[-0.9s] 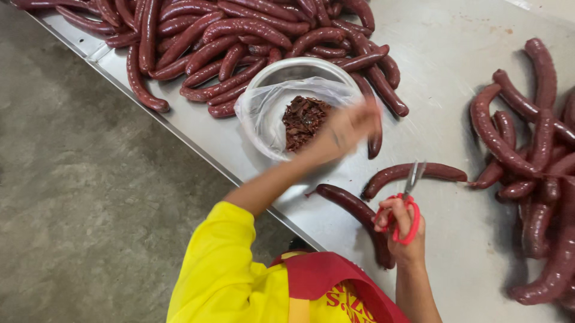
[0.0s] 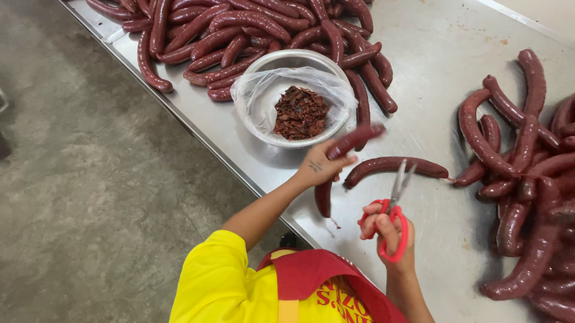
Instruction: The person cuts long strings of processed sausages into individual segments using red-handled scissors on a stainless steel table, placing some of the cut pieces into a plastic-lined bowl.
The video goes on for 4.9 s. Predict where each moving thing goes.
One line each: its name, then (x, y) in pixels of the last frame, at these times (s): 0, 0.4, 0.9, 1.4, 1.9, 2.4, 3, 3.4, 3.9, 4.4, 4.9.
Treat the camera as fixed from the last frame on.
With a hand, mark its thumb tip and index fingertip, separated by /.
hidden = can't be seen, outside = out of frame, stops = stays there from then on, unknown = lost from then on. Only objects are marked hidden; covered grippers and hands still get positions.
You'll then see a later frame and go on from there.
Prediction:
red-handled scissors: (393, 214) (357, 206) (334, 193) (307, 162) (300, 158) (306, 149) (300, 157) (304, 158) (331, 160) (374, 180) (352, 191)
dark red sausage: (332, 160) (242, 127) (218, 116) (208, 117) (213, 119) (243, 148) (257, 174) (250, 168) (201, 50) hidden hidden
dark red sausage: (395, 164) (395, 164) (395, 164) (395, 164) (395, 164) (395, 164) (395, 164) (395, 164) (395, 164) (387, 169) (342, 109)
dark red sausage: (488, 154) (488, 154) (488, 154) (488, 154) (488, 154) (488, 154) (488, 154) (488, 154) (488, 154) (488, 154) (384, 135)
left hand: (354, 163)/(348, 157) (246, 108)/(248, 109) (228, 101)/(222, 101) (211, 104)/(203, 101) (219, 103)/(208, 99) (245, 124)/(247, 116) (268, 147)/(280, 156) (256, 137)/(269, 144) outside (383, 177)/(382, 167) (354, 121)/(348, 102)
right hand: (385, 216)/(370, 210) (346, 210)/(339, 208) (325, 191)/(321, 196) (300, 170)/(298, 168) (291, 161)/(294, 170) (300, 148)/(298, 162) (286, 165)/(303, 162) (293, 163)/(300, 170) (325, 159)/(319, 170) (376, 179)/(356, 176) (344, 196)/(333, 184)

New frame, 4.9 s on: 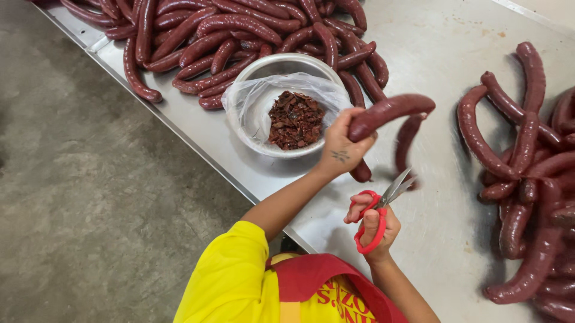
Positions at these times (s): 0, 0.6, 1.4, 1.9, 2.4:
red-handled scissors: (379, 206) (380, 210) (364, 169) (356, 160) (324, 172)
dark red sausage: (364, 124) (346, 135) (310, 145) (306, 152) (222, 115)
dark red sausage: (405, 144) (398, 173) (378, 150) stops
left hand: (374, 133)/(366, 113) (363, 145)/(355, 121) (315, 154)/(309, 132) (314, 162)/(305, 139) (231, 102)/(209, 101)
right hand: (372, 213)/(358, 199) (381, 227)/(354, 198) (387, 161)/(344, 176) (361, 153)/(341, 172) (313, 172)/(315, 174)

